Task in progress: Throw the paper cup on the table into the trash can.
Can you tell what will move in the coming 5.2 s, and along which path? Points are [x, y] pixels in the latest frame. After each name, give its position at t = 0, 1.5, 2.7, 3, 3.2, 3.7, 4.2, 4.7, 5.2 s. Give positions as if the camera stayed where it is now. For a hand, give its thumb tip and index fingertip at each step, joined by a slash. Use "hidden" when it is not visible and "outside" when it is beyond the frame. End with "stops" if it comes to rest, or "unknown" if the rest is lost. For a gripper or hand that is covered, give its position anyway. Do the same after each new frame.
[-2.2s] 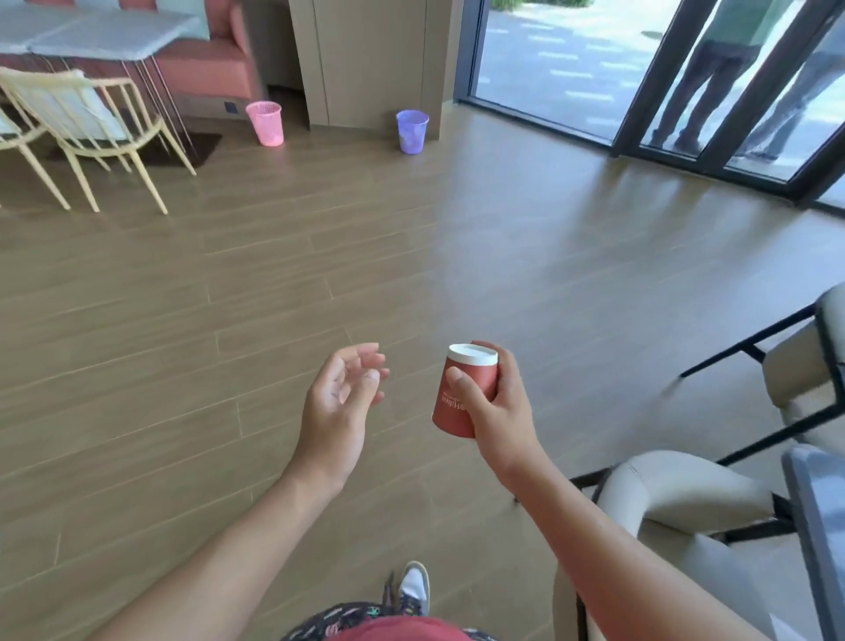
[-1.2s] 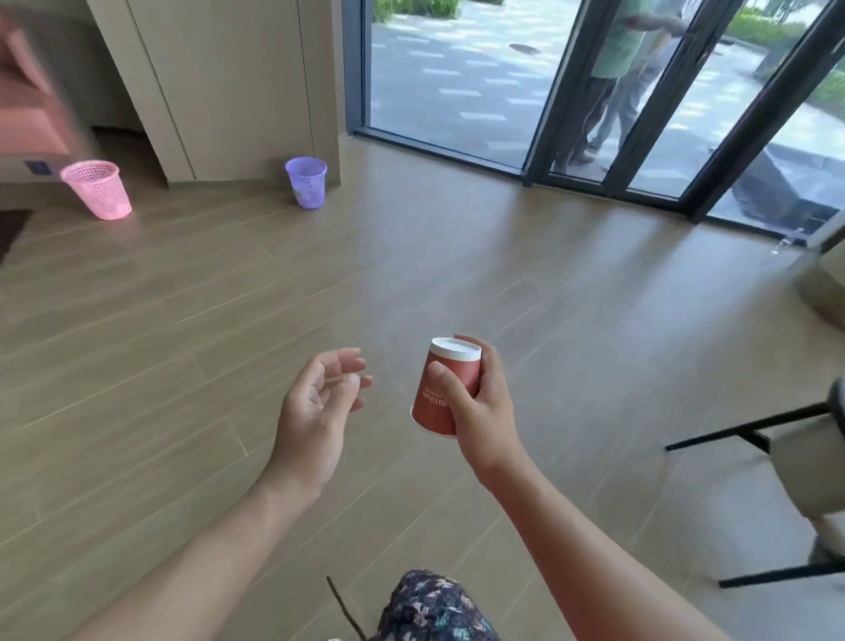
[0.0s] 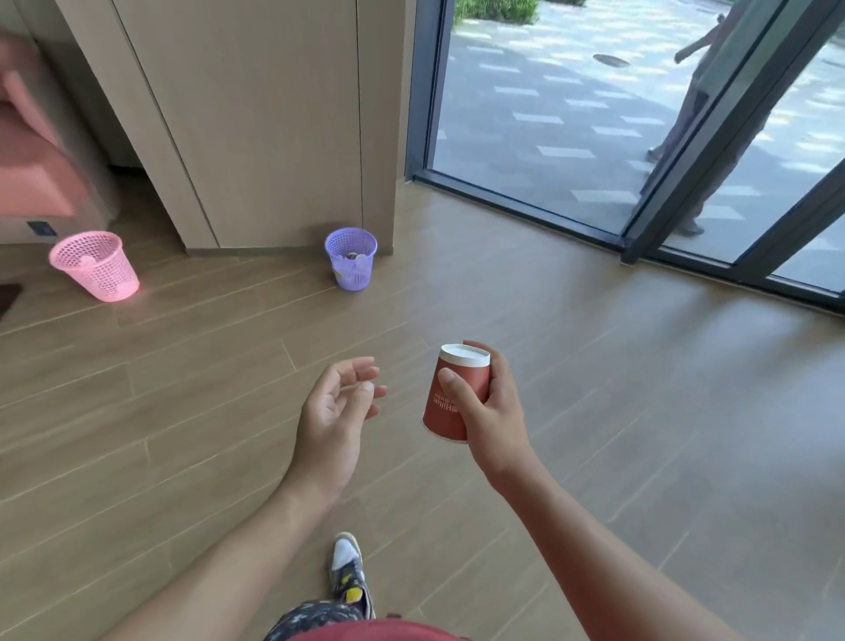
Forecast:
red paper cup: [456, 393] [391, 141] [370, 233] [370, 248] [369, 247] [357, 255] stops
left hand: [368, 387]/[375, 366] [350, 111]/[352, 105] [342, 186]/[344, 180] [341, 200]/[343, 193] [340, 204]/[342, 196] [339, 204]/[341, 197] [342, 136]/[345, 135] [355, 69]/[360, 68] [434, 46]/[440, 51]
right hand: [444, 375]/[459, 347] [378, 85]/[383, 91] [359, 199]/[365, 200] [362, 211]/[367, 219] [365, 211]/[366, 220] [378, 228]/[378, 239] [371, 136]/[370, 143] [397, 74]/[398, 83] [475, 63]/[477, 69]

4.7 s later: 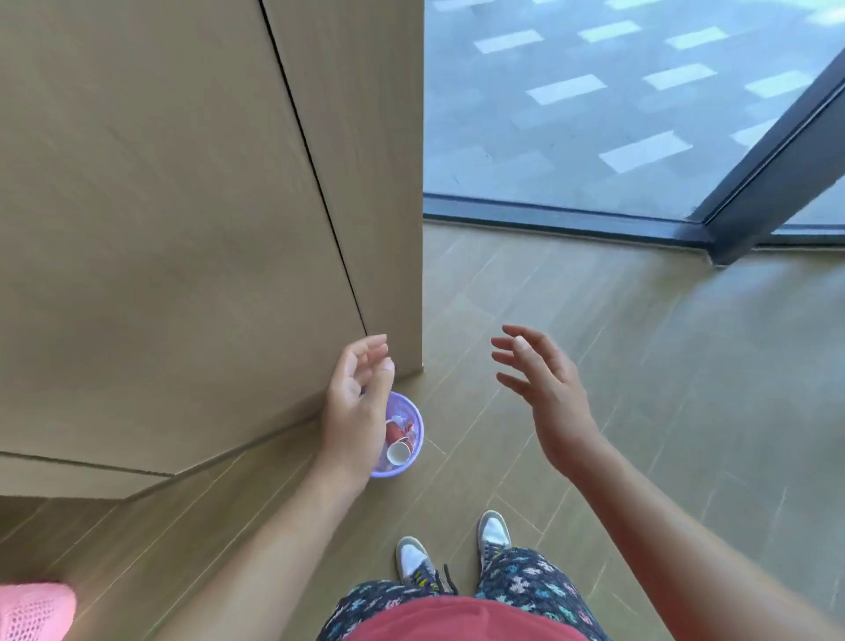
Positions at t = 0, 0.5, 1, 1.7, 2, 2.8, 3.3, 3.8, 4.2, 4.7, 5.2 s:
left hand: [387, 364]/[390, 339] [719, 331]/[703, 304] outside unknown
right hand: [517, 342]/[501, 332] outside outside unknown

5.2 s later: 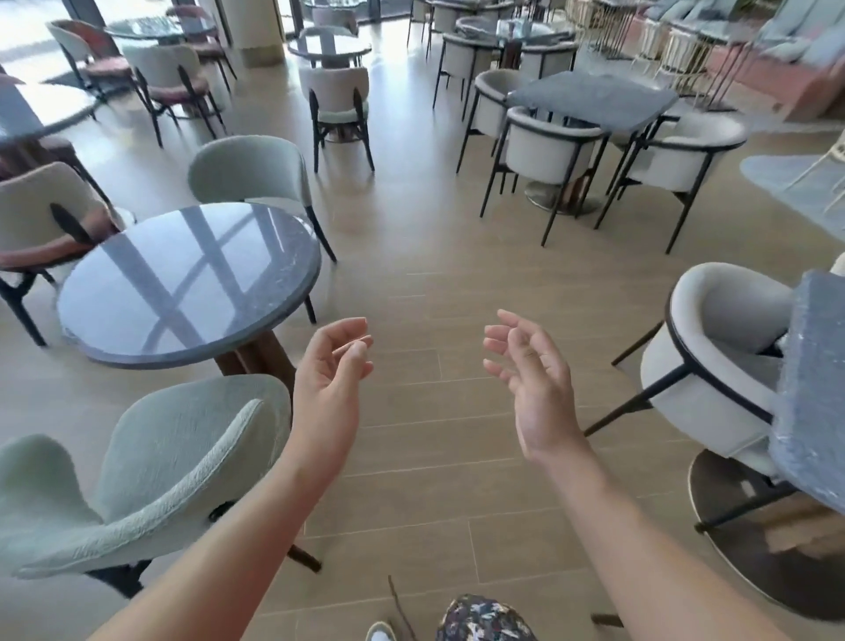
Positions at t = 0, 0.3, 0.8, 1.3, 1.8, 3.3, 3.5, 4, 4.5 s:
left hand: [360, 345]/[368, 328] [384, 240]/[388, 231] [410, 121]/[411, 113] [391, 86]/[394, 77] [393, 59]/[396, 53] [409, 4]/[411, 3] [413, 1]/[414, 1] outside outside
right hand: [511, 332]/[495, 318] [485, 233]/[476, 229] [483, 110]/[477, 114] [439, 69]/[436, 76] [432, 49]/[430, 55] [432, 7]/[430, 11] [433, 2]/[431, 6] outside outside

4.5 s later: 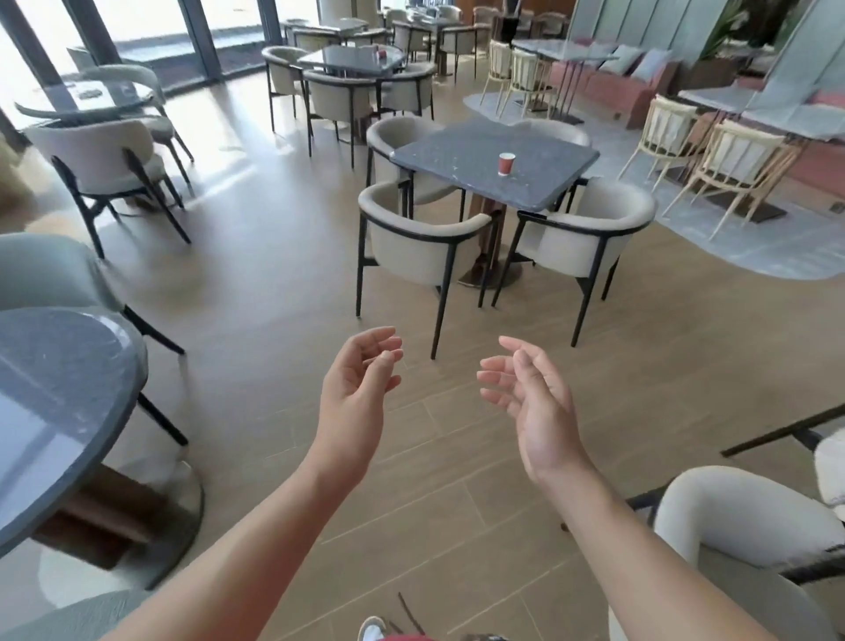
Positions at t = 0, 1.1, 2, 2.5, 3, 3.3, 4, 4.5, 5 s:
red paper cup: [506, 164] [506, 164] [506, 164] [506, 164] [502, 162] [497, 145] [453, 117] [398, 146] [372, 246]
left hand: [386, 353]/[397, 334] [511, 143]/[513, 140] [504, 112]/[507, 106] [508, 112]/[507, 111] [493, 119]/[492, 118] [488, 114]/[485, 113] [446, 119]/[440, 116] [411, 169]/[399, 170] [413, 286]/[403, 279]
right hand: [517, 356]/[498, 345] [570, 146]/[560, 151] [540, 110]/[536, 113] [525, 121]/[525, 124] [499, 168]/[497, 160] [494, 149]/[496, 141] [451, 130]/[443, 113] [402, 166]/[376, 140] [387, 260]/[335, 248]

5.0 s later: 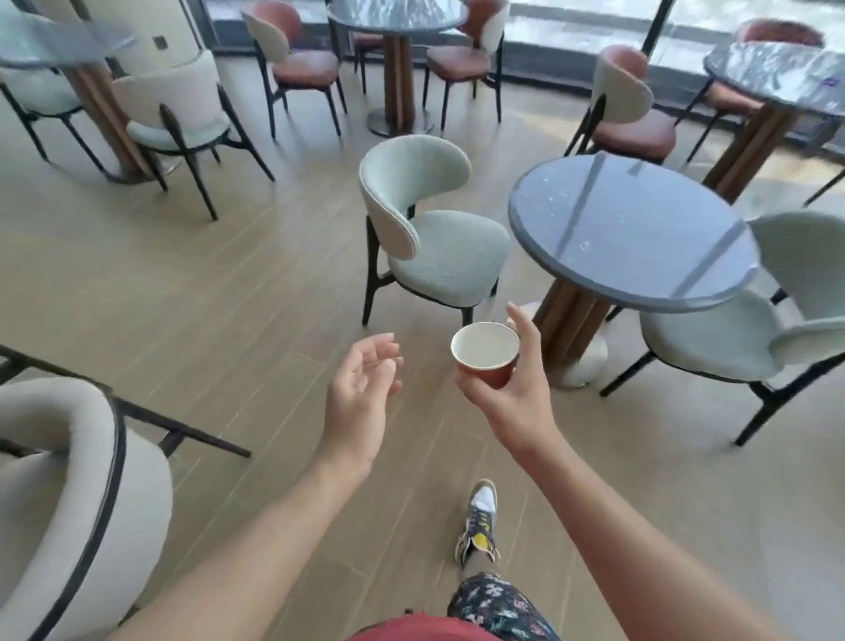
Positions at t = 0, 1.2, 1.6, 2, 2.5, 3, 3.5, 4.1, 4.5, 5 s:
red paper cup: [485, 357] [136, 102] [78, 86] [9, 34] outside outside outside outside outside outside
left hand: [388, 365]/[395, 342] [87, 137]/[81, 121] [29, 106]/[21, 94] outside outside outside outside outside outside outside
right hand: [458, 375]/[503, 307] [122, 110]/[128, 95] [65, 93]/[69, 76] outside outside outside outside outside outside outside

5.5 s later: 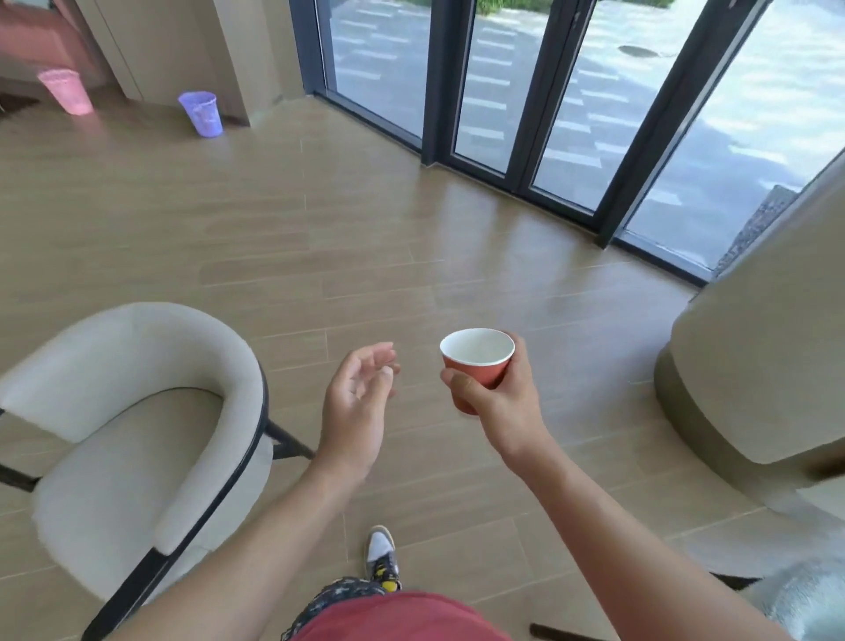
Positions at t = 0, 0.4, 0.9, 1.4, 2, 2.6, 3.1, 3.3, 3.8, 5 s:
red paper cup: [475, 366] [421, 197] [371, 86] [310, 53] [254, 14] outside outside outside outside outside
left hand: [384, 370]/[392, 351] [336, 208]/[339, 196] [322, 99]/[322, 96] [269, 58]/[267, 53] [222, 18]/[220, 15] outside outside outside outside outside
right hand: [442, 374]/[475, 345] [400, 198]/[422, 181] [356, 88]/[368, 77] [299, 55]/[307, 47] [246, 15]/[252, 10] outside outside outside outside outside

